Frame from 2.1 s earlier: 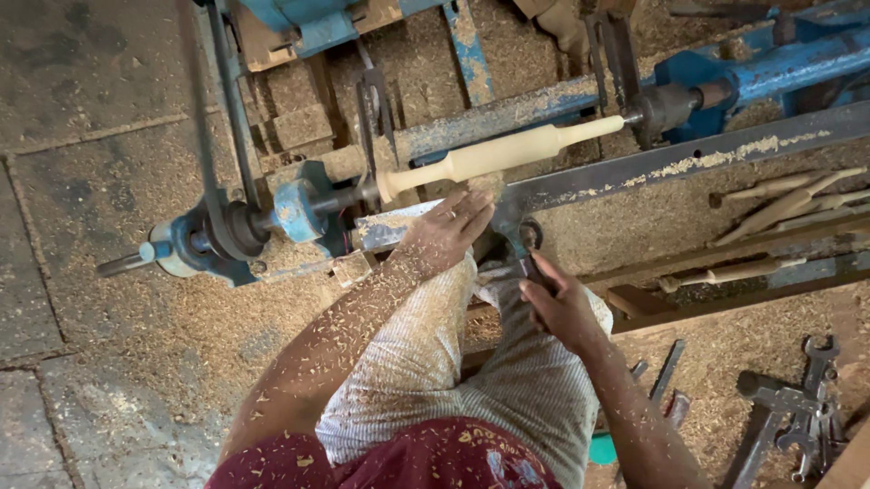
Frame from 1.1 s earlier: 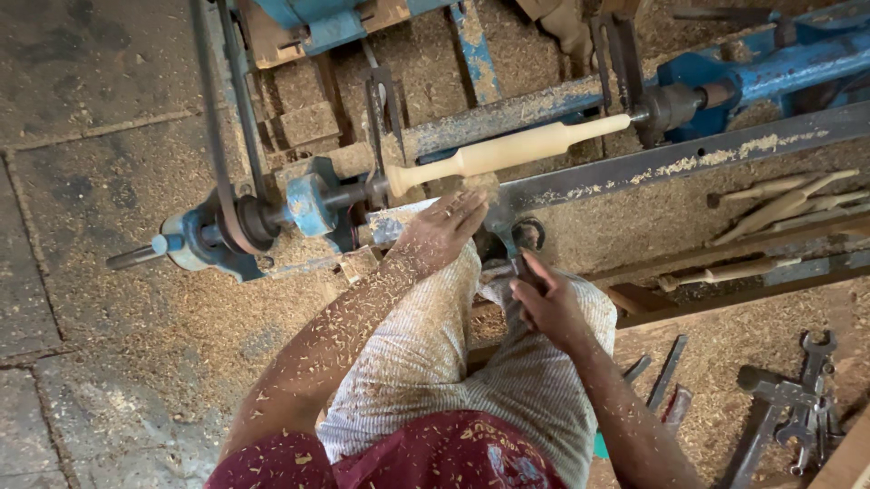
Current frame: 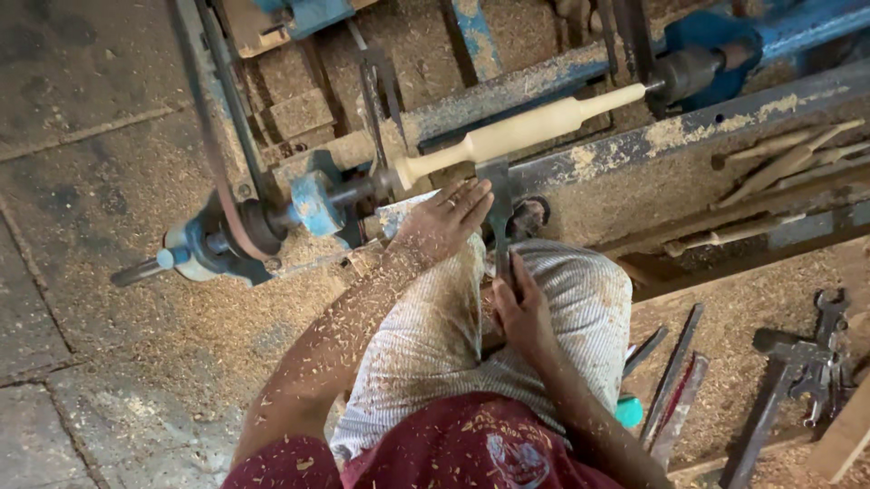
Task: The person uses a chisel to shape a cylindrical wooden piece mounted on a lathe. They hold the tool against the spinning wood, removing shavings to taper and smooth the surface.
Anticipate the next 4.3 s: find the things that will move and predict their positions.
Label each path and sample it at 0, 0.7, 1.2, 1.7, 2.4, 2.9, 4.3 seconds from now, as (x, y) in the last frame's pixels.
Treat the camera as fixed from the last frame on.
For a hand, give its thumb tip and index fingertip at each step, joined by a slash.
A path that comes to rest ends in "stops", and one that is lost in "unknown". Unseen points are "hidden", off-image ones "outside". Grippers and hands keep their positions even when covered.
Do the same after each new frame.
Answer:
wide flat chisel with wooden handle: (502, 244) (501, 236) (514, 232) (521, 226) (524, 222) (526, 221) (573, 221)
left hand: (468, 224)/(485, 195) (474, 221)/(487, 189) (486, 212)/(499, 184) (490, 208)/(507, 178) (493, 205)/(508, 175) (497, 203)/(512, 173) (502, 126)/(488, 98)
right hand: (498, 283)/(507, 251) (502, 277)/(514, 247) (513, 269)/(525, 239) (519, 266)/(531, 237) (523, 260)/(525, 231) (527, 258)/(538, 227) (599, 242)/(564, 243)

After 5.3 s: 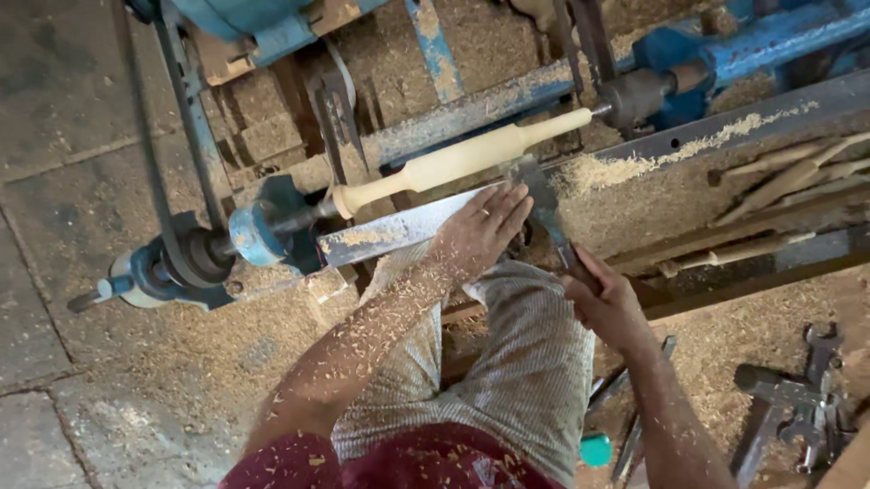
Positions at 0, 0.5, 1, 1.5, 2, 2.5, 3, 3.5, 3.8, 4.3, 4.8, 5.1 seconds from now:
wide flat chisel with wooden handle: (557, 239) (556, 240) (549, 238) (540, 244) (527, 247) (515, 250) (509, 251) (499, 256) (488, 261) (478, 266) (472, 263) (472, 262)
left hand: (504, 234)/(527, 198) (506, 234)/(526, 199) (497, 234)/(520, 199) (482, 241)/(508, 208) (473, 247)/(492, 208) (465, 249)/(484, 212) (455, 250)/(476, 209) (446, 243)/(464, 209) (437, 252)/(456, 218) (442, 243)/(469, 218) (438, 246)/(456, 221) (440, 246)/(457, 220)
right hand: (565, 284)/(567, 245) (563, 285)/(569, 246) (557, 284)/(563, 242) (545, 288)/(552, 247) (533, 294)/(545, 250) (521, 295)/(528, 257) (516, 296)/(527, 257) (507, 302)/(515, 260) (491, 302)/(500, 260) (494, 293)/(459, 305) (472, 310)/(470, 290) (472, 310)/(474, 284)

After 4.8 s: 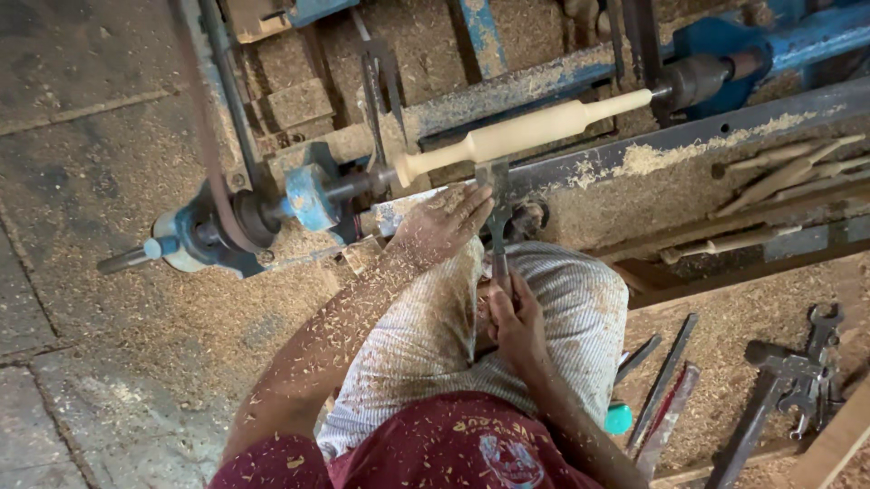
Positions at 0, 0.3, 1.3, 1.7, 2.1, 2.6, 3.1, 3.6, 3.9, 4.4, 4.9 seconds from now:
wide flat chisel with wooden handle: (498, 244) (497, 244) (493, 242) (497, 238) (503, 235) (514, 229) (526, 226) (536, 222) (539, 220) (545, 217) (563, 210)
left hand: (464, 228)/(487, 202) (464, 228)/(486, 202) (469, 233)/(480, 202) (457, 223)/(482, 201) (469, 225)/(493, 198) (483, 216)/(502, 190) (485, 207)/(515, 182) (502, 206)/(530, 175) (504, 205)/(529, 175) (511, 204)/(535, 171) (534, 193)/(547, 162)
right hand: (497, 291)/(491, 272) (497, 291)/(496, 267) (490, 291)/(488, 266) (499, 288)/(496, 271) (503, 287)/(503, 262) (514, 283)/(508, 270) (526, 277)/(527, 255) (537, 272)/(534, 250) (541, 268)/(542, 246) (545, 267)/(546, 242) (561, 258)/(555, 249)

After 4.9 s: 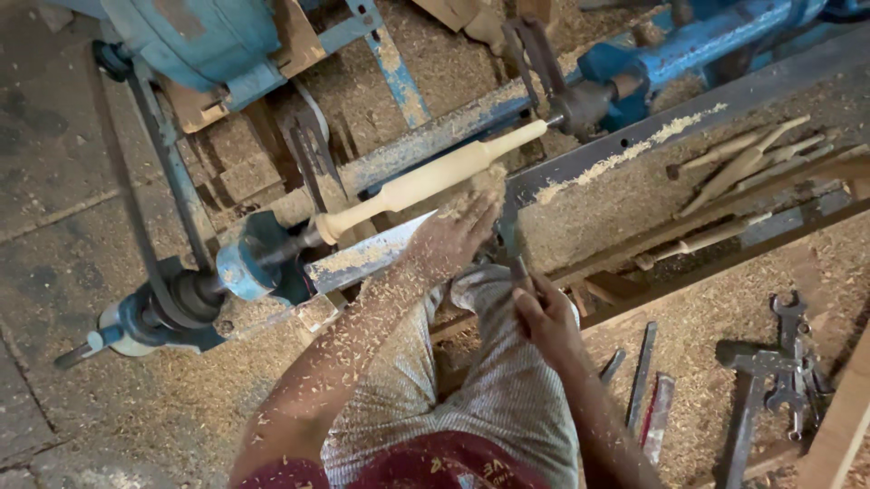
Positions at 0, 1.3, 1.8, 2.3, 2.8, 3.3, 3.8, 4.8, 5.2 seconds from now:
wide flat chisel with wooden handle: (514, 247) (532, 253) (518, 255) (510, 257) (504, 258) (493, 264) (486, 270) (494, 274) (520, 266)
left hand: (481, 235)/(490, 204) (480, 252)/(501, 220) (485, 246)/(486, 215) (473, 244)/(475, 216) (464, 242)/(469, 217) (463, 253)/(458, 224) (449, 241)/(449, 228) (408, 267)/(408, 240) (452, 170)/(430, 151)
right hand: (520, 294)/(516, 284) (549, 287)/(544, 258) (533, 289)/(534, 256) (524, 290)/(526, 259) (518, 295)/(523, 260) (507, 300)/(509, 261) (497, 306)/(505, 268) (513, 291)/(478, 307) (530, 312)/(510, 305)

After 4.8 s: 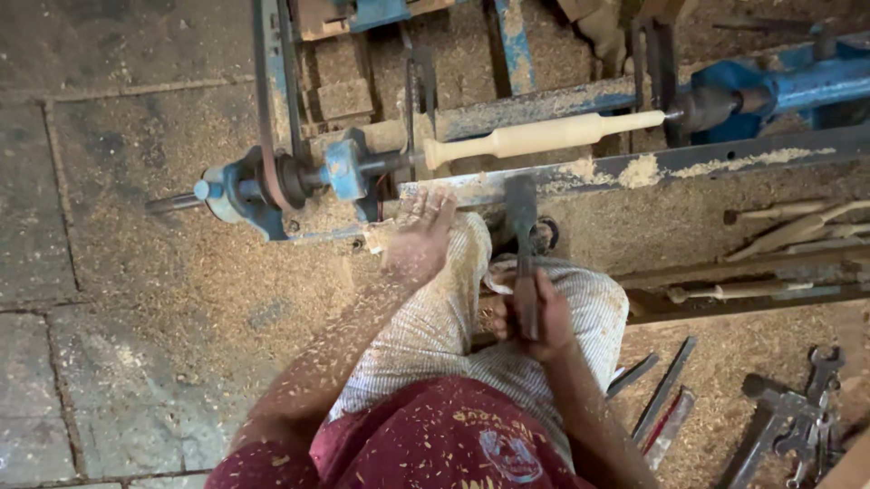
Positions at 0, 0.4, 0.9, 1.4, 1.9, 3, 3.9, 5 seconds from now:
wide flat chisel with wooden handle: (525, 255) (552, 254) (570, 266) (518, 237) (579, 219) (593, 214) (576, 214) (573, 216)
left hand: (451, 224)/(460, 196) (512, 146)/(494, 125) (560, 117)/(524, 143) (472, 233)/(482, 211) (553, 207)/(579, 178) (562, 195)/(586, 172) (561, 199)/(571, 175) (554, 201)/(566, 176)
right hand: (540, 275)/(500, 285) (552, 299)/(533, 290) (565, 314)/(553, 291) (518, 282)/(526, 259) (570, 271)/(575, 247) (592, 266)/(599, 236) (571, 263)/(569, 243) (568, 261)/(566, 242)

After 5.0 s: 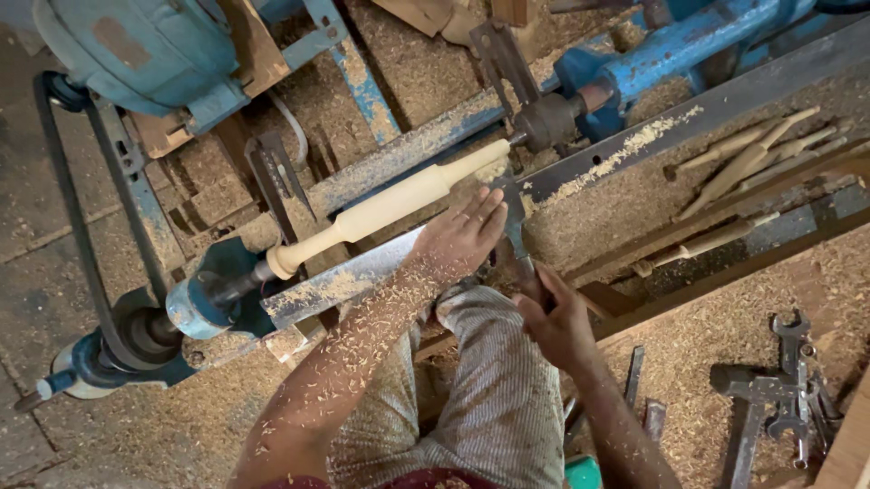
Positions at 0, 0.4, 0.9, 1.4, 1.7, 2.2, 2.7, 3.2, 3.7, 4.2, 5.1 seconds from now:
wide flat chisel with wooden handle: (518, 246) (523, 245) (540, 240) (554, 231) (548, 244) (559, 235) (566, 205) (562, 197) (558, 215) (546, 239) (541, 232)
left hand: (494, 234)/(498, 205) (497, 237)/(502, 204) (489, 238)/(512, 203) (487, 239)/(513, 204) (490, 242)/(523, 208) (483, 240)/(523, 215) (505, 234)/(532, 189) (500, 225)/(528, 185) (505, 220)/(520, 187) (506, 228)/(526, 197) (500, 238)/(510, 205)
right hand: (521, 299)/(519, 274) (528, 294)/(530, 262) (556, 292)/(556, 260) (575, 284)/(574, 248) (584, 279)/(556, 269) (581, 272)/(575, 274) (593, 232)/(584, 216) (586, 230)/(579, 203) (579, 260)/(584, 232) (577, 258)/(558, 277) (558, 267)/(548, 249)

